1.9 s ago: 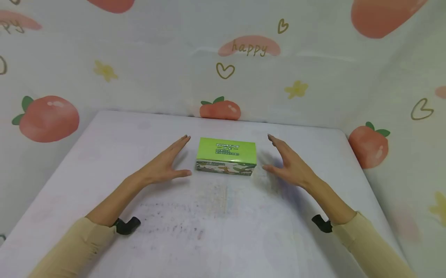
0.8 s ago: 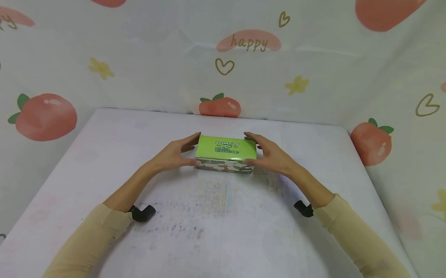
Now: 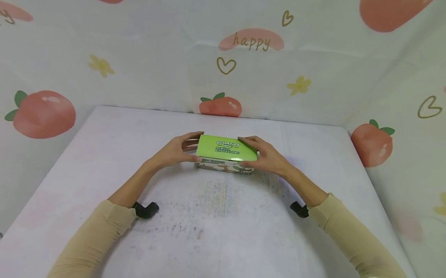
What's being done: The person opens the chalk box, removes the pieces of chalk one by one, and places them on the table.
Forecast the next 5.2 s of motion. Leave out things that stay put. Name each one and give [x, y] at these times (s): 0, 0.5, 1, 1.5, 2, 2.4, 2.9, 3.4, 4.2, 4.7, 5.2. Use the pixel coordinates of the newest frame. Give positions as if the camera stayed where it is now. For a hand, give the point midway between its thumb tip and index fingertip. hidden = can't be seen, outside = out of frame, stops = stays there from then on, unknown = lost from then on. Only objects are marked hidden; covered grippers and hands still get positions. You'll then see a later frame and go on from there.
left hand: [199, 147] [200, 147] [199, 147] [199, 147] [199, 147] [199, 147] [199, 146] [197, 147] [200, 145] [202, 143] [208, 143]
right hand: [237, 152] [237, 152] [237, 152] [238, 149] [239, 149] [240, 146] [242, 140] [247, 140] [260, 136] [258, 143] [249, 145]

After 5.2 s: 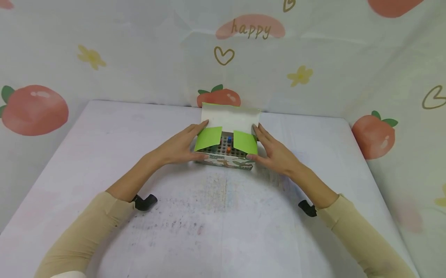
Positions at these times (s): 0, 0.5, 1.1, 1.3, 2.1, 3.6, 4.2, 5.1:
left hand: [206, 138] [206, 138] [206, 141] [207, 139] [201, 133] [193, 139] [203, 142] [204, 141]
right hand: [249, 140] [248, 140] [247, 143] [247, 142] [254, 137] [267, 146] [259, 148] [248, 144]

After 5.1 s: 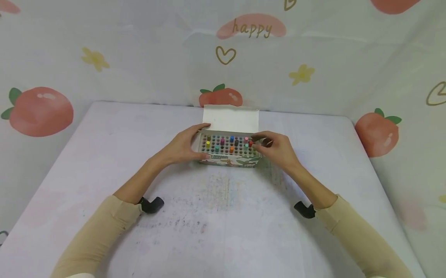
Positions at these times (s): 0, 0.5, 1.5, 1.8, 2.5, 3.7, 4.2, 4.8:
red chalk stick: [251, 144] [249, 143] [249, 142] [250, 140] [249, 140] [219, 172] [216, 180] [210, 188]
right hand: [250, 143] [247, 145] [248, 141] [248, 137] [249, 132] [218, 160] [213, 168] [208, 176]

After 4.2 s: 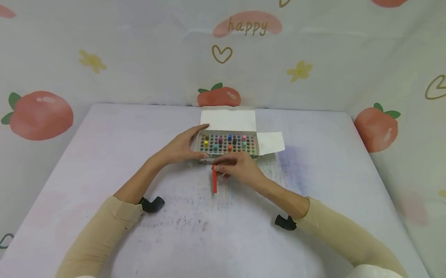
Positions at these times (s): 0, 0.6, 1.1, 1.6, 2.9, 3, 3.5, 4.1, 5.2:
red chalk stick: [215, 179] [209, 187] [210, 190] stops
right hand: [212, 168] [207, 176] [207, 180] [211, 175] [238, 146] [238, 144] [243, 141] [242, 145] [241, 142]

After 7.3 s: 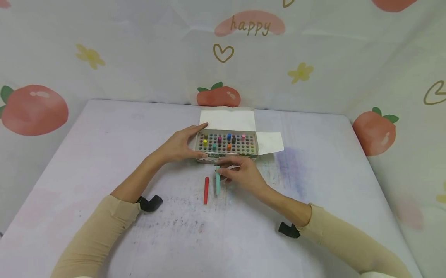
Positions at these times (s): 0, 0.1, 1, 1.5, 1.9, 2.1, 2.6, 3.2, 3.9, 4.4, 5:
mint green chalk stick: [218, 182] [217, 184] [214, 190] [210, 190] stops
right hand: [215, 169] [214, 171] [213, 179] [214, 177] [217, 170] [219, 166] [228, 153] [241, 139] stops

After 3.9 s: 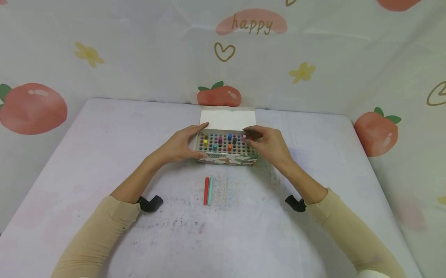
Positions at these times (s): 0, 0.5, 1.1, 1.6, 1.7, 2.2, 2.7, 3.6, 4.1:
pink chalk stick: [245, 137] [245, 138] [244, 136] [243, 136] [243, 136] [241, 139] [234, 152] [220, 185] [218, 189]
right hand: [243, 138] [241, 139] [241, 136] [241, 132] [241, 130] [239, 128] [231, 141] [217, 172] [216, 178]

